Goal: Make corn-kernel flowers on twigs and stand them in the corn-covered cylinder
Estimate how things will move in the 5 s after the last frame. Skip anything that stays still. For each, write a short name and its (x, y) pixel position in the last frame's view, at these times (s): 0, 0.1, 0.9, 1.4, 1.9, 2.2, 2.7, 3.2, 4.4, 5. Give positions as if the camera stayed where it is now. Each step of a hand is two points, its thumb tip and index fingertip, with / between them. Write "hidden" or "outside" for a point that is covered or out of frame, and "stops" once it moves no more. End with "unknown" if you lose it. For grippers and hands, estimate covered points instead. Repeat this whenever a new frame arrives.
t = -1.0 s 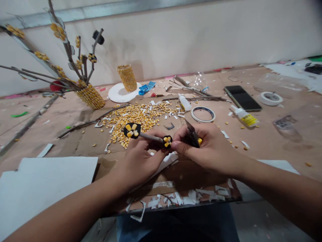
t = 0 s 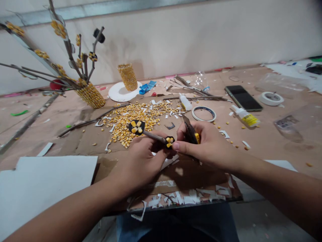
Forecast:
twig with two corn-kernel flowers: (170, 143) (170, 143) (175, 148) (174, 146) (166, 151) (171, 157) stops
yellow utility knife: (194, 134) (194, 134) (194, 134) (193, 135) (193, 129) (193, 131) (193, 131) (194, 130) (193, 141) (185, 147)
single corn kernel: hidden hidden hidden hidden hidden hidden hidden hidden (168, 137) (172, 142)
left hand: (170, 148)/(170, 144) (173, 149)/(172, 146) (181, 158)/(184, 151) (179, 156)/(176, 141) (169, 153)/(171, 148) (166, 154)/(170, 156) (127, 138)/(128, 142) (134, 134)/(135, 137) (172, 140)/(169, 141) (179, 145)/(171, 146)
right hand: (167, 150)/(179, 145) (167, 150)/(179, 146) (172, 148)/(177, 144) (178, 149)/(180, 148) (175, 137)/(182, 142) (175, 139)/(181, 143) (176, 137)/(183, 143) (176, 136)/(183, 142) (173, 151)/(181, 142) (172, 162)/(180, 149)

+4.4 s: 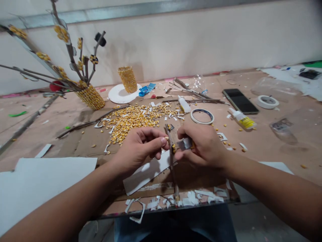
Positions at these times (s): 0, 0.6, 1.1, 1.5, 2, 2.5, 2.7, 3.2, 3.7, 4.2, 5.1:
twig with two corn-kernel flowers: (171, 156) (171, 156) (171, 156) (171, 156) (171, 156) (171, 156) (172, 155) (169, 142) stops
yellow utility knife: (191, 143) (184, 148) (183, 154) (201, 136) (191, 123) (210, 133) stops
single corn kernel: (167, 138) (171, 144) (170, 152) (171, 152) (167, 139) (169, 140) (169, 140) (171, 140) stops
left hand: (171, 141)/(168, 143) (178, 147)/(170, 148) (177, 159)/(168, 157) (178, 157)/(168, 156) (170, 140)/(166, 144) (174, 142)/(169, 148) (174, 149)/(166, 152) (165, 149)/(163, 153) (166, 147)/(164, 149) stops
right hand: (172, 153)/(179, 144) (171, 164)/(178, 150) (170, 171)/(181, 154) (183, 132)/(190, 132) (183, 123)/(189, 117) (173, 141)/(169, 145) (177, 130)/(178, 132) (178, 134)/(179, 136) (168, 147)/(177, 144) (169, 148)/(176, 143) (170, 146)/(176, 143)

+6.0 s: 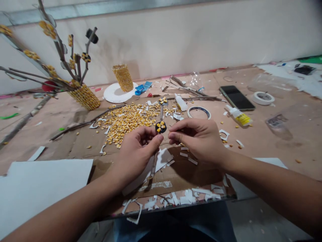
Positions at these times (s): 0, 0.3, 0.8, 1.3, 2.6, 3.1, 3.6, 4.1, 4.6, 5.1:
twig with two corn-kernel flowers: (159, 134) (161, 134) (162, 136) (162, 136) (166, 140) (165, 141) (168, 144) (166, 140) (168, 142) (136, 32)
left hand: (164, 135)/(159, 139) (166, 137)/(163, 139) (167, 139)/(165, 141) (167, 141)/(162, 145) (165, 146)/(168, 150) (168, 147)/(170, 148) (170, 151)/(167, 155) (171, 147)/(168, 148) (168, 148)/(168, 150) (142, 142)/(150, 135)
right hand: (167, 136)/(170, 134) (167, 136)/(168, 133) (168, 135)/(167, 136) (170, 136)/(168, 141) (164, 149)/(171, 148) (161, 145)/(169, 143) (161, 149)/(173, 150) (172, 129)/(169, 139) (166, 127)/(171, 135) (139, 12)/(145, 24)

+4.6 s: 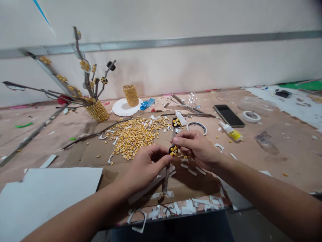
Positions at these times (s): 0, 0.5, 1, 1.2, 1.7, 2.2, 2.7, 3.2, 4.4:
twig with two corn-kernel flowers: (172, 152) (150, 68) (128, 76) (127, 86) (128, 81) stops
yellow utility knife: (195, 141) (195, 141) (195, 141) (195, 141) (195, 141) (195, 141) (195, 141) (194, 140) (203, 103)
white foam board strip: (151, 186) (151, 186) (151, 186) (151, 186) (151, 186) (151, 186) (151, 186) (151, 186) (160, 165)
left hand: (171, 157)/(171, 159) (148, 151)/(155, 145) (149, 153)/(156, 147) (149, 152)/(156, 148) (153, 154)/(159, 152) (158, 152)/(160, 155) (138, 128)/(140, 130) (153, 152)/(151, 153) (163, 167)/(165, 162)
right hand: (170, 139)/(174, 145) (151, 55)/(156, 63) (124, 68)/(129, 68) (124, 79)/(128, 78) (135, 84)/(139, 82) (177, 122)/(174, 125) (197, 112)/(196, 115) (184, 129)/(187, 132) (196, 107)/(198, 106)

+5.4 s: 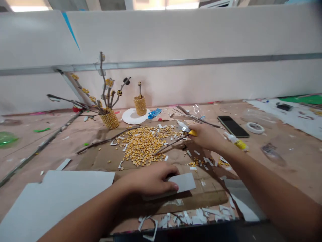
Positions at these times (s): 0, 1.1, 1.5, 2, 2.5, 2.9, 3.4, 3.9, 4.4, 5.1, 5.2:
yellow utility knife: (194, 133) (191, 141) (189, 148) (188, 151) (187, 155) (187, 153) (190, 161) (192, 160) (194, 140) (190, 134) (187, 141)
white foam board strip: (170, 186) (166, 148) (169, 156) (167, 158) (168, 158) (168, 158) (175, 166) (177, 168) (178, 184) (170, 169) (167, 165)
bare brown twig: (172, 143) (186, 135) stops
left hand: (176, 189)/(179, 185) (174, 146)/(170, 151) (179, 153)/(176, 153) (178, 152)/(173, 160) (179, 153)/(175, 163) (178, 153)/(173, 163) (186, 166)/(181, 178) (187, 170)/(182, 180) (195, 184)/(180, 197) (177, 163)/(182, 160) (174, 156)/(178, 154)
right hand: (191, 137)/(190, 138) (188, 144)/(188, 147) (184, 151)/(185, 151) (184, 154)/(184, 155) (184, 158)/(182, 159) (185, 156)/(185, 158) (188, 163)/(189, 163) (185, 162)/(187, 162) (189, 144)/(195, 145) (177, 141)/(181, 144) (174, 150)/(179, 153)

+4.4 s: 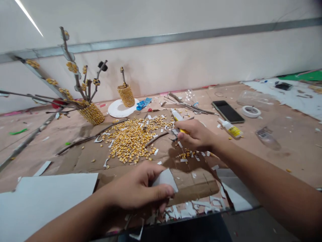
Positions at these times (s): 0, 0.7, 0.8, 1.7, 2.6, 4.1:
yellow utility knife: (183, 132) (177, 126) (174, 134) (178, 140) (178, 148) (176, 149)
white foam board strip: (162, 186) (157, 166) (153, 162) (153, 144) (158, 154) (161, 162)
left hand: (178, 187)/(165, 198) (163, 159)/(169, 155) (160, 153)/(164, 149) (160, 147)/(157, 157) (165, 158)/(162, 170) (164, 168)/(166, 169)
right hand: (176, 138)/(184, 138) (163, 136)/(169, 138) (160, 146)/(166, 147) (170, 147)/(179, 147) (173, 161)/(176, 152) (172, 170)/(174, 153)

